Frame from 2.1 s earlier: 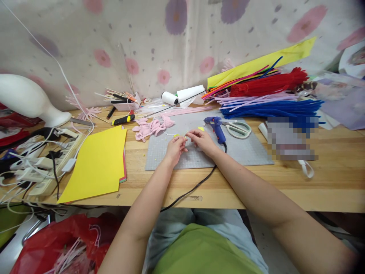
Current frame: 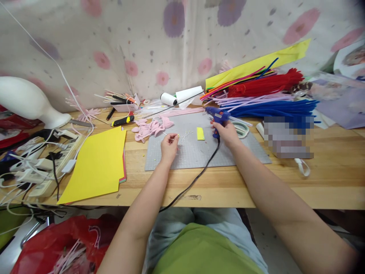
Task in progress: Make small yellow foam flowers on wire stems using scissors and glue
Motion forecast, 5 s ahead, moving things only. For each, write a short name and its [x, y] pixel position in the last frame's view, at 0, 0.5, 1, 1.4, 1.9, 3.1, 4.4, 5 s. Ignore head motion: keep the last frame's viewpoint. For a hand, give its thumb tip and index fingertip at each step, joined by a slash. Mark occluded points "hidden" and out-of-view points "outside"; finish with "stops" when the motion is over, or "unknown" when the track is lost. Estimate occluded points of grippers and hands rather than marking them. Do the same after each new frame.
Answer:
blue hot glue gun: [218, 116] [202, 130] [201, 131] [201, 132] [200, 132] [200, 132] [215, 125] [214, 125]
right hand: [211, 122]/[211, 123] [196, 136]/[201, 140] [194, 138]/[199, 141] [194, 137]/[198, 140] [194, 138]/[197, 139] [194, 138]/[195, 138] [213, 135]/[224, 135] [183, 134]/[186, 137]

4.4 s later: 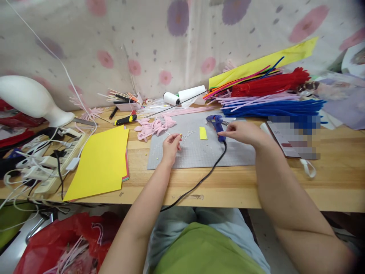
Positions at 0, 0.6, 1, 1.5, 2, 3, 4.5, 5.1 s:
left hand: [181, 135]/[181, 136] [189, 136]/[188, 137] [189, 137]/[187, 140] [188, 136]/[188, 138] [184, 135]/[186, 135] [180, 137]/[180, 134] [195, 140]/[192, 139] [191, 137]/[191, 139]
right hand: [215, 134]/[227, 135] [185, 133]/[188, 136] [183, 135]/[187, 138] [188, 130]/[188, 135] [192, 130]/[195, 136] [188, 131]/[195, 138] [189, 130]/[197, 143] [191, 131]/[193, 134]

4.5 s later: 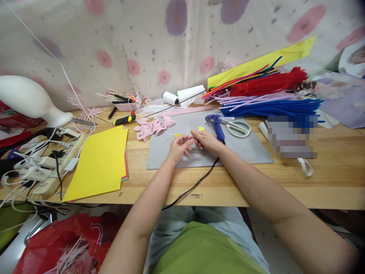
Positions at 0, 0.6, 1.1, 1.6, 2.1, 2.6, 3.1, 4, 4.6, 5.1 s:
white-handled scissors: [235, 127] [235, 127] [235, 127] [235, 127] [235, 127] [235, 127] [235, 127] [203, 134] [186, 138] [186, 139]
left hand: [195, 140]/[192, 139] [190, 137]/[190, 139] [190, 138]/[190, 138] [170, 133]/[170, 131] [194, 140]/[189, 132] [190, 137]/[190, 139] [185, 135]/[186, 136] [180, 135]/[180, 136] [171, 134]/[171, 134] [172, 134]/[171, 136]
right hand: [189, 130]/[196, 142] [191, 131]/[193, 134] [189, 134]/[191, 137] [194, 130]/[198, 136] [189, 134]/[192, 140] [193, 131]/[202, 140] [244, 132]/[243, 127] unknown

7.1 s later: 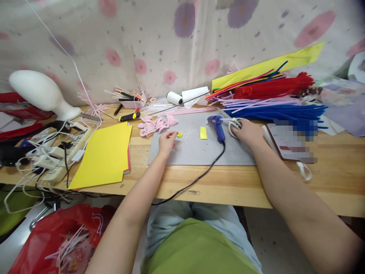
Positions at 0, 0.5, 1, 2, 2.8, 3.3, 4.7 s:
white-handled scissors: [233, 125] [230, 127] [229, 128] [230, 128] [236, 115] [216, 117] [204, 128]
left hand: [176, 133]/[177, 133] [192, 133]/[191, 132] [181, 132]/[183, 130] [192, 130]/[189, 132] [187, 127]/[186, 127] [182, 132]/[173, 126] [177, 133]/[168, 122]
right hand: [231, 128]/[236, 126] [230, 130]/[232, 126] [231, 131]/[232, 126] [231, 131]/[232, 126] [236, 123]/[242, 122] [215, 125]/[223, 122] [206, 135]/[211, 131]

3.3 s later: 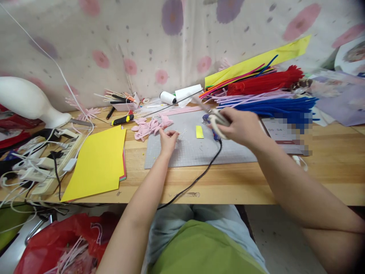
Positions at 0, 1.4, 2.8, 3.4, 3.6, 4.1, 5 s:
white-handled scissors: [212, 116] [188, 130] [189, 142] [191, 142] [193, 139] [202, 137] [226, 124]
left hand: [178, 133]/[168, 127] [173, 134]/[163, 124] [175, 135]/[165, 123] [177, 134]/[166, 124] [176, 134]/[166, 124] [176, 133]/[166, 125] [178, 128]/[174, 118]
right hand: [211, 124]/[218, 120] [202, 134]/[207, 130] [195, 146]/[200, 142] [195, 145]/[201, 143] [197, 142]/[204, 140] [203, 139]/[210, 138] [225, 128]/[229, 126]

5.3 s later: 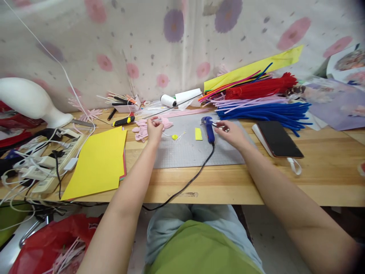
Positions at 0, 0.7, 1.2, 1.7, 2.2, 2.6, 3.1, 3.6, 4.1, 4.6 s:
blue hot glue gun: [209, 127] [202, 117] stops
white-handled scissors: [224, 128] [224, 128] [224, 128] [224, 128] [224, 128] [224, 128] [224, 128] [224, 128] [224, 129] [228, 122]
small yellow foam rectangle: [198, 134] [198, 134] [198, 134] [196, 134] [195, 133] [193, 133] [185, 134] [168, 136] stops
left hand: [163, 125]/[157, 118] [172, 136]/[175, 132] [166, 133]/[165, 132] [201, 131]/[195, 127] [203, 132]/[197, 124] [196, 133]/[188, 125] [190, 134]/[184, 127] [172, 133]/[172, 129] [169, 135]/[166, 132] [171, 136]/[169, 129]
right hand: [215, 129]/[216, 124] [202, 124]/[204, 120] [204, 129]/[208, 120] [207, 129]/[208, 126] [209, 128]/[209, 126] [198, 134]/[201, 127] [187, 130]/[194, 122] [213, 122]/[212, 126] [229, 133]/[233, 128] [229, 123]/[234, 123]

